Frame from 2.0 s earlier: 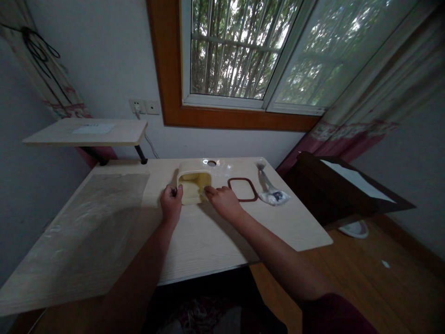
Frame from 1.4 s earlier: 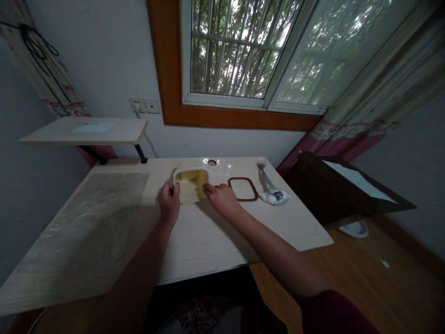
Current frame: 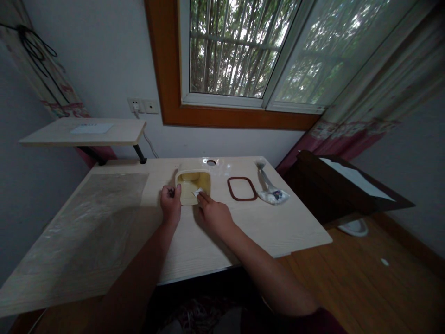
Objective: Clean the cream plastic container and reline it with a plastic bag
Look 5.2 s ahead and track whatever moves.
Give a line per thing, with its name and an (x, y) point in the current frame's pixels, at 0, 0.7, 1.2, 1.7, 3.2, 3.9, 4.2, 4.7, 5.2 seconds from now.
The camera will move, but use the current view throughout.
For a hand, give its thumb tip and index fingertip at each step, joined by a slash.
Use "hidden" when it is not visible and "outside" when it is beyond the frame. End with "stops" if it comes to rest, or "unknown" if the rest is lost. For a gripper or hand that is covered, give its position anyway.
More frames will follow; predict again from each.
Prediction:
small white wipe: (197, 193) hidden hidden hidden (187, 199) (185, 188) hidden hidden hidden
left hand: (179, 186)/(175, 193) (181, 188)/(178, 194) (183, 188)/(179, 196) (184, 188)/(179, 195) (183, 187)/(178, 179) (184, 188)/(178, 180) (184, 188)/(178, 181) (183, 189)/(180, 197) (186, 191)/(181, 202)
right hand: (201, 209)/(198, 196) (185, 193)/(186, 193) (185, 188)/(188, 189) (190, 188)/(193, 189) (191, 199)/(184, 195) (185, 198)/(186, 196) (182, 190)/(184, 192) (187, 190)/(189, 193) (190, 191)/(193, 194)

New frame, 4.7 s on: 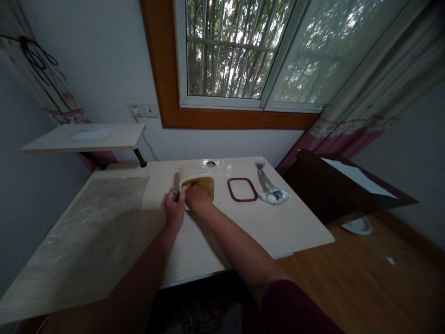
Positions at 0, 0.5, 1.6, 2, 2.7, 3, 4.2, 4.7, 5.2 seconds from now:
small white wipe: hidden hidden hidden hidden (187, 201) (186, 206) hidden hidden (186, 186)

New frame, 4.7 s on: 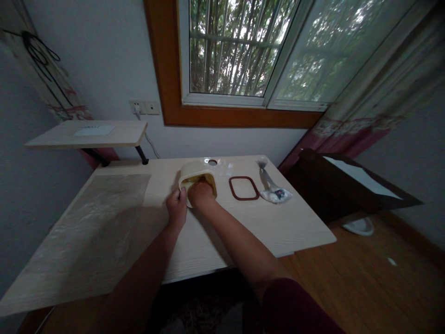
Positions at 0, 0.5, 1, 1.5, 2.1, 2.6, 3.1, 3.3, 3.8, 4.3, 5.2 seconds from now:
small white wipe: hidden (187, 184) (187, 187) (188, 196) hidden hidden hidden hidden hidden hidden (192, 196)
right hand: (193, 190)/(195, 193) (189, 191)/(191, 192) (189, 199)/(188, 196) (190, 207)/(192, 205) (188, 191)/(190, 193) (193, 190)/(196, 193) (195, 187)/(198, 185) (194, 188)/(198, 186) (192, 190)/(196, 193) (189, 193)/(191, 193) (195, 209)/(194, 207)

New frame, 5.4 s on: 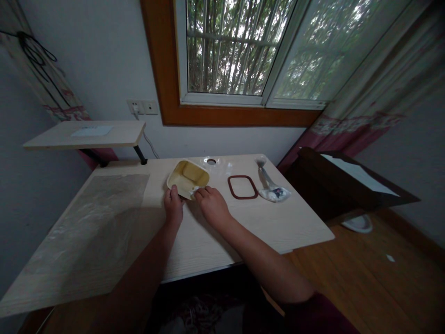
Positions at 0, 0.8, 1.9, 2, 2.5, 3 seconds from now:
cream plastic container: (188, 179) (194, 179) (201, 179) stops
small white wipe: (195, 192) (204, 184) (201, 188) (194, 192) (205, 187) (199, 189)
left hand: (174, 186)/(179, 188) (180, 185)/(177, 187) (189, 191)/(184, 191) stops
right hand: (198, 200)/(197, 199) (209, 194)/(207, 192) (201, 205)/(200, 190) (194, 210)/(192, 192) (210, 203)/(206, 189) (203, 206)/(197, 191)

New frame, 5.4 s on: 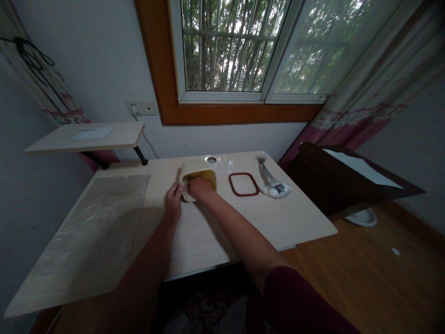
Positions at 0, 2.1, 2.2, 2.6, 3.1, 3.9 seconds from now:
right hand: (188, 185)/(192, 186) (192, 188)/(192, 187) (190, 188)/(190, 186) (195, 195)/(187, 190) (194, 201)/(189, 197) (194, 188)/(196, 188)

